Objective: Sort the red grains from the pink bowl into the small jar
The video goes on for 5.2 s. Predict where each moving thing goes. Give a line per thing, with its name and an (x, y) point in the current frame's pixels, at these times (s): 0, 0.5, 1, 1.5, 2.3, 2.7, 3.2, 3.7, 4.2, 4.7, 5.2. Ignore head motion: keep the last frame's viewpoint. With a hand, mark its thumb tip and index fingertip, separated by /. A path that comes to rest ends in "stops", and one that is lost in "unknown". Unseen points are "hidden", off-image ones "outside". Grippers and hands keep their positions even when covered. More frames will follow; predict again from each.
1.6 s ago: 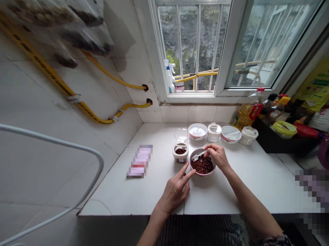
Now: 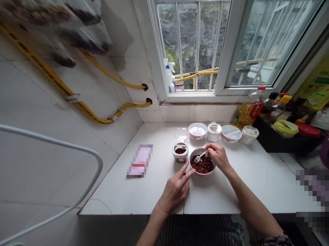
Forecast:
small white plastic spoon: (201, 156) (201, 155) (189, 145) (202, 153) (201, 155) (201, 155) (192, 145) (201, 154) stops
right hand: (208, 150)/(204, 151) (209, 149)/(205, 150) (198, 146)/(194, 146) (207, 148)/(204, 151) (208, 148)/(204, 151) (208, 149)/(205, 151) (202, 145)/(199, 144) (207, 149)/(203, 152) (208, 148)/(204, 150) (207, 150)/(202, 152) (207, 149)/(202, 152)

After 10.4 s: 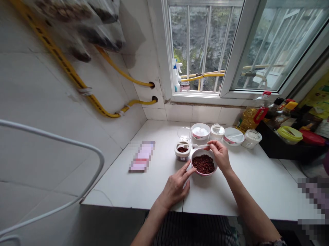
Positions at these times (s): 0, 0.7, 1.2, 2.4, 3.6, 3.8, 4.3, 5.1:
small white plastic spoon: (200, 146) (201, 159) (203, 156) (190, 146) (202, 156) (202, 154) (188, 147) (202, 154)
right hand: (210, 143)/(207, 144) (207, 152)/(204, 156) (210, 150)/(207, 151) (201, 149)/(195, 149) (209, 151)/(206, 152) (210, 148)/(207, 149) (200, 151)/(194, 152) (210, 149)/(206, 151)

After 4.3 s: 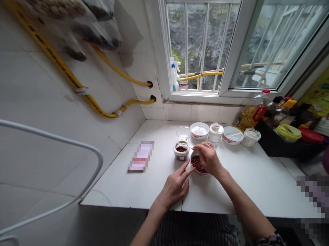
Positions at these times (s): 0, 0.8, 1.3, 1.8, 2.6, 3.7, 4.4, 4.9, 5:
small white plastic spoon: (187, 146) (201, 154) (201, 154) (198, 144) (200, 155) (201, 156) (201, 152) (192, 145) (202, 148)
right hand: (199, 150)/(193, 151) (209, 149)/(205, 150) (209, 148)/(205, 151) (207, 142)/(204, 142) (206, 150)/(202, 152) (208, 150)/(204, 152) (209, 146)/(206, 148) (203, 146)/(198, 146) (210, 144)/(205, 145)

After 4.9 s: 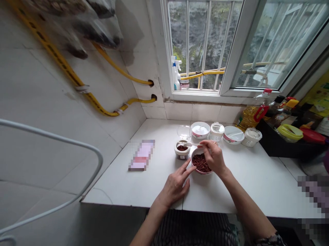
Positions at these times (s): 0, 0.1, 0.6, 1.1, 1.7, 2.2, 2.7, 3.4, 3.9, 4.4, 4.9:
small white plastic spoon: (193, 144) (203, 148) (202, 153) (202, 153) (190, 145) (200, 156) (200, 155) (201, 155) (200, 148) (201, 146) (199, 156)
right hand: (204, 145)/(199, 145) (210, 144)/(206, 145) (209, 148)/(206, 149) (210, 148)/(207, 148) (201, 147)/(196, 148) (207, 150)/(203, 152) (207, 150)/(203, 152) (208, 150)/(204, 152) (208, 143)/(205, 144) (209, 144)/(204, 144) (206, 150)/(202, 153)

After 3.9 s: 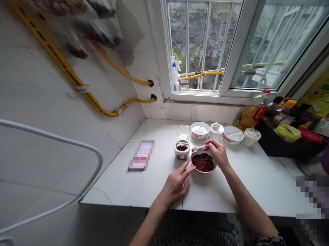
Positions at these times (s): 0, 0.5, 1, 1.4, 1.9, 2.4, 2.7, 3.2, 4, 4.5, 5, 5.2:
small white plastic spoon: (200, 148) (200, 146) (199, 155) (201, 154) (192, 143) (202, 153) (202, 155) (199, 156) (199, 147) (200, 146) (200, 154) (200, 155)
right hand: (208, 143)/(205, 144) (209, 144)/(204, 144) (205, 150)/(201, 153) (208, 148)/(205, 149) (202, 145)/(197, 144) (208, 149)/(204, 151) (208, 149)/(204, 152) (206, 150)/(202, 153) (208, 143)/(205, 144) (207, 145)/(202, 145) (206, 149)/(202, 152) (206, 150)/(202, 152)

